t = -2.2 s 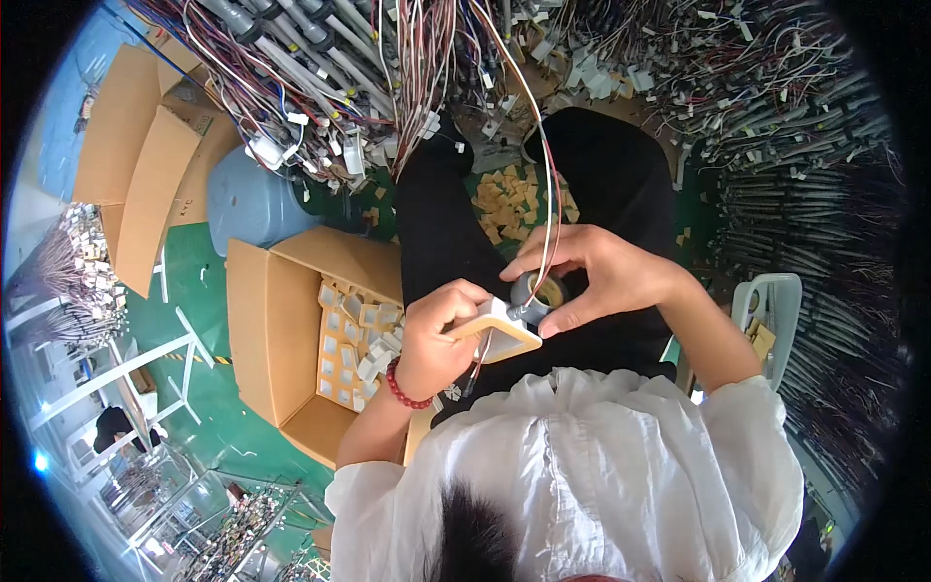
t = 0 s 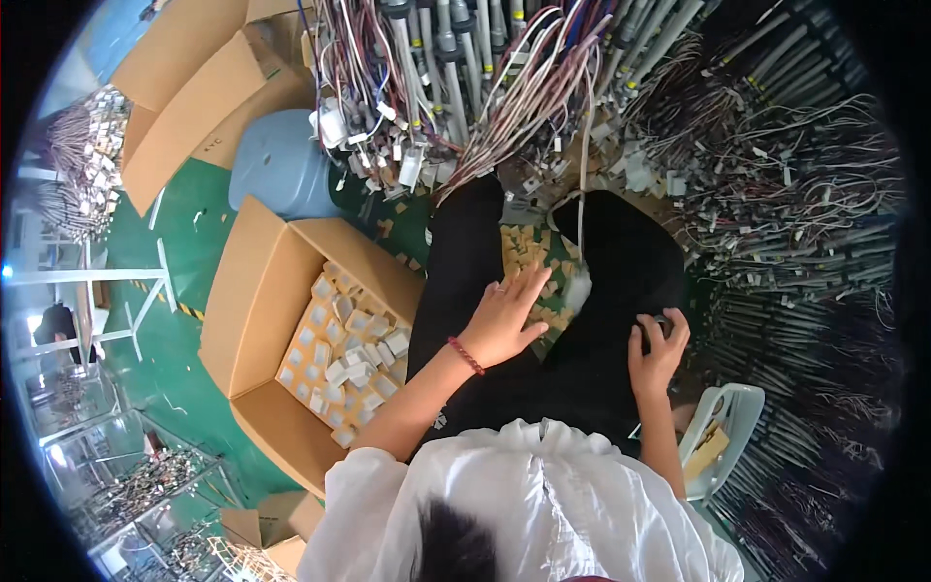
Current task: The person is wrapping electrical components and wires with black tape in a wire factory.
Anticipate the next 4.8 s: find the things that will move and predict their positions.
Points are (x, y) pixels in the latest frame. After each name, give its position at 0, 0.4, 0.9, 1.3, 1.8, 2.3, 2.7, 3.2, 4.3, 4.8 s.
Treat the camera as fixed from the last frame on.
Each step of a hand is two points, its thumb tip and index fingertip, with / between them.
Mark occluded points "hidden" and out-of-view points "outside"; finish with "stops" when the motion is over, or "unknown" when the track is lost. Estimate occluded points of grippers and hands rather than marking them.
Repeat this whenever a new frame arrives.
white plastic cover with yellow rim: hidden hidden hidden hidden (400, 325) (493, 362) (495, 368) (501, 373) (504, 348) (537, 278)
red and white wire lead: hidden hidden (510, 185) (547, 205) (566, 213) (656, 242) (631, 253) (657, 287) (593, 250) (602, 230)
left hand: (544, 325)/(544, 276) (471, 296)/(475, 286) (349, 342)/(344, 337) (356, 284)/(348, 281) (420, 345)/(395, 320) (523, 403)/(490, 323) (529, 402)/(493, 332) (528, 394)/(503, 341) (504, 348)/(506, 338) (491, 343)/(497, 334)
right hand: (639, 330)/(644, 317) (566, 213)/(573, 184) (489, 198)/(485, 199) (486, 301)/(485, 290) (521, 316)/(517, 322) (554, 322)/(536, 327) (542, 345)/(549, 329) (535, 379)/(543, 374) (537, 342)/(532, 335) (552, 290)/(569, 262)

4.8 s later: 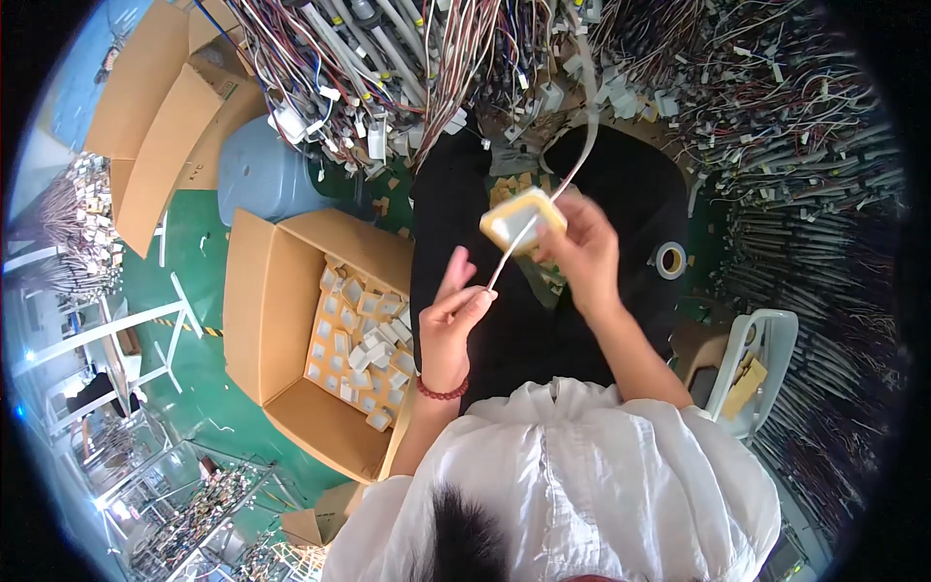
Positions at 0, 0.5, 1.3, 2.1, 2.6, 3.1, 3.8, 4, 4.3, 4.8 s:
white plastic cover with yellow rim: (522, 221) (556, 212) (556, 221) (510, 218) (521, 225) (536, 231) (538, 222) (550, 219) (551, 214) (567, 219)
red and white wire lead: (582, 157) (559, 152) (567, 154) (527, 147) (530, 154) (548, 148) (555, 116) (561, 122) (568, 113) (582, 130)
left hand: (484, 297)/(490, 287) (500, 302)/(515, 292) (491, 293)/(521, 255) (469, 330)/(486, 284) (459, 342)/(485, 291) (485, 294)/(482, 285) (507, 278)/(516, 288) (512, 273)/(522, 279) (514, 266)/(524, 273) (525, 279)/(536, 276)
right hand: (540, 231)/(555, 198) (520, 271)/(518, 281) (517, 280)/(515, 286) (507, 280)/(478, 271) (508, 284)/(496, 279) (517, 301)/(529, 295) (770, 341)/(771, 335) (723, 354)/(726, 353) (725, 360)/(727, 364) (574, 281)/(579, 266)

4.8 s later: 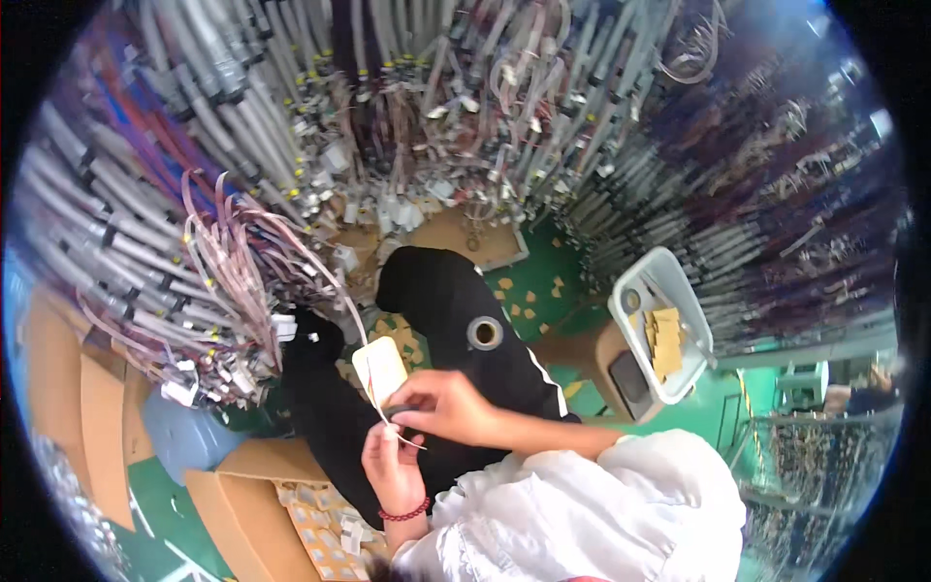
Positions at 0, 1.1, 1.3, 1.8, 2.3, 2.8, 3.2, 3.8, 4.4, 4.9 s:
white plastic cover with yellow rim: (380, 370) (357, 382) (358, 374) (354, 381) (359, 378) (366, 377) (371, 377) (357, 382) (343, 397) (333, 386)
red and white wire lead: (346, 298) (324, 312) (330, 306) (327, 320) (330, 319) (336, 317) (342, 321) (330, 325) (315, 339) (313, 329)
small dark gray adhesive pad: (397, 412) (391, 443) (390, 433) (388, 439) (394, 434) (399, 440) (407, 440) (394, 441) (387, 424) (380, 428)
small tan backing paper: hidden hidden hidden hidden hidden hidden hidden hidden (399, 406) (437, 406)
left hand: (380, 432)/(387, 424) (383, 438)/(386, 428) (382, 434)/(387, 424) (381, 438)/(383, 431) (389, 435)/(387, 430) (388, 435)/(394, 429) (386, 439)/(395, 429) (380, 442)/(386, 437) (375, 449)/(387, 443) (366, 440)/(377, 433)
right hand: (408, 413)/(404, 400) (406, 443)/(396, 437) (408, 439)/(398, 430) (405, 444)/(394, 437) (406, 438)/(404, 435) (405, 440)/(404, 440) (407, 434)/(406, 432) (409, 442)/(402, 437) (409, 416)/(411, 417) (425, 388)/(427, 387)

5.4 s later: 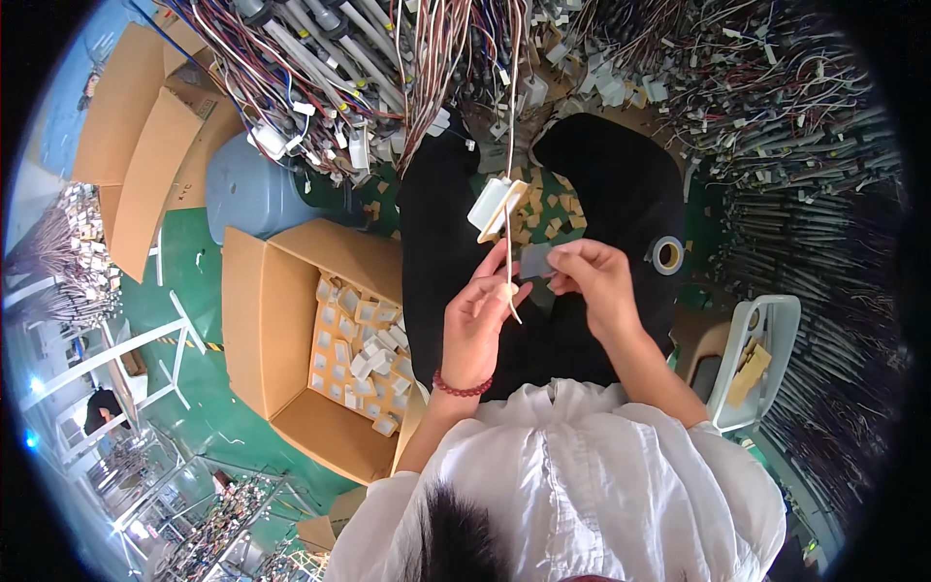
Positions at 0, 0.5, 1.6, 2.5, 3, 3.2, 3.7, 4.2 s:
white plastic cover with yellow rim: (498, 208) (523, 208) (539, 211) (536, 274) (515, 340) (512, 356) (518, 340) (520, 334)
red and white wire lead: (512, 134) (527, 138) (541, 136) (555, 153) (548, 182) (560, 181) (588, 172) (582, 160)
small dark gray adhesive pad: (537, 260) (520, 265) (529, 280) hidden hidden (509, 319) (513, 306) (517, 292)
left hand: (502, 289)/(514, 285) (516, 292)/(520, 290) (529, 302)/(532, 303) (541, 286)/(536, 242) (516, 330)/(482, 253) (522, 346)/(479, 266) (526, 326)/(493, 249) (517, 326)/(484, 247)
right hand: (554, 256)/(550, 259) (540, 262)/(535, 269) (548, 278)/(523, 274) (542, 282)/(541, 276) (517, 313)/(507, 304) (513, 308)/(510, 299) (519, 307)/(513, 298) (589, 243)/(550, 234)

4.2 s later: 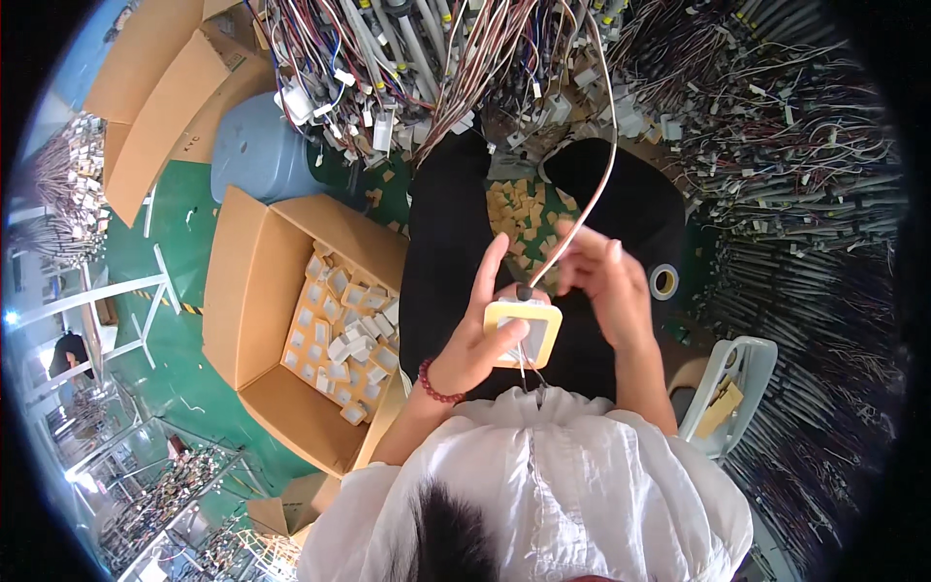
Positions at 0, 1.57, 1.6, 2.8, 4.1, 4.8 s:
dark gray tape roll: (663, 282) (564, 309) (564, 314) (567, 323) (561, 321) (570, 348)
red and white wire lead: (605, 178) (600, 198) (601, 199) (621, 198) (591, 201) (597, 211)
small dark gray adhesive pad: (524, 292) (538, 318) (540, 319) (551, 307) hidden hidden
left hand: (521, 324)/(495, 244) (532, 362)/(499, 221) (534, 357)/(502, 220) (518, 322)/(537, 300) (512, 319)/(514, 329) (514, 356)/(491, 358)
right hand: (600, 255)/(562, 242) (583, 342)/(560, 282) (575, 348)/(551, 288) (577, 361)/(549, 272) (580, 325)/(541, 310) (592, 368)/(549, 335)

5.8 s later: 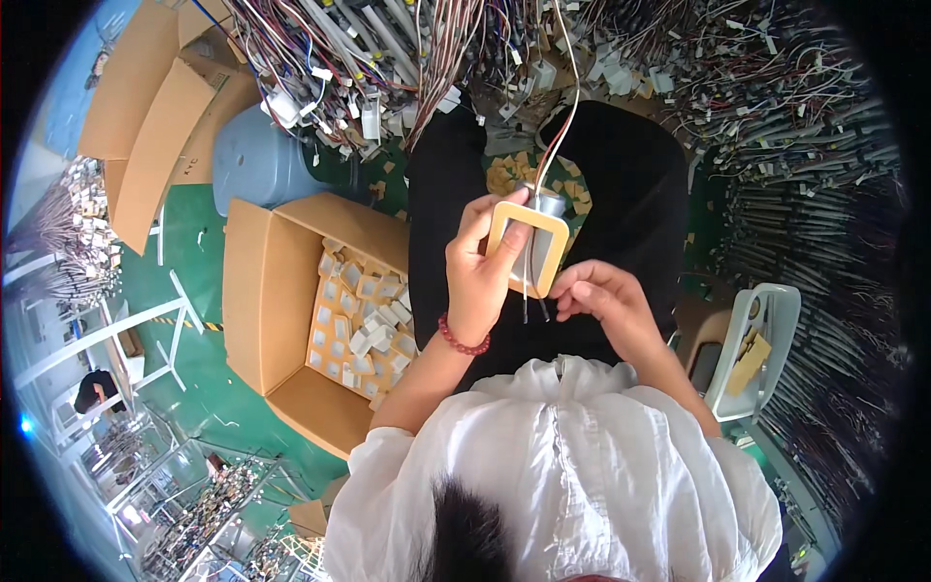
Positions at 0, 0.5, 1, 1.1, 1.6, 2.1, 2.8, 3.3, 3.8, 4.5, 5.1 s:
dark gray tape roll: (545, 202) (521, 176) (521, 178) (526, 176) (538, 185) (544, 229) (592, 313) (576, 255) (535, 233) (578, 326) (511, 233)
white plastic cover with yellow rim: (525, 249) (526, 234) (519, 228) (520, 227) (518, 235) (512, 294) (505, 296) (521, 249) (513, 293) (500, 325) (513, 281)
red and white wire lead: (567, 124) (556, 117) (541, 111) (546, 109) (562, 105) (588, 124) (594, 159) (599, 148) (587, 162) (566, 169) (572, 158)
left hand: (522, 226)/(519, 198) (517, 216)/(514, 190) (503, 206)/(497, 169) (503, 205)/(500, 170) (506, 211)/(512, 178) (513, 287)/(505, 253) (515, 299)/(484, 265) (519, 265)/(510, 273) (499, 290)/(478, 286) (511, 317)/(481, 306) (499, 280)/(492, 290)
right hand: (578, 282)/(563, 286) (542, 280)/(521, 292) (536, 282)/(520, 281) (533, 284)/(518, 275) (534, 304)/(527, 277) (566, 275)/(521, 197) (600, 340)/(556, 294) (589, 203)/(563, 254) (597, 275)/(579, 280) (583, 362)/(552, 304) (590, 219)/(530, 272)

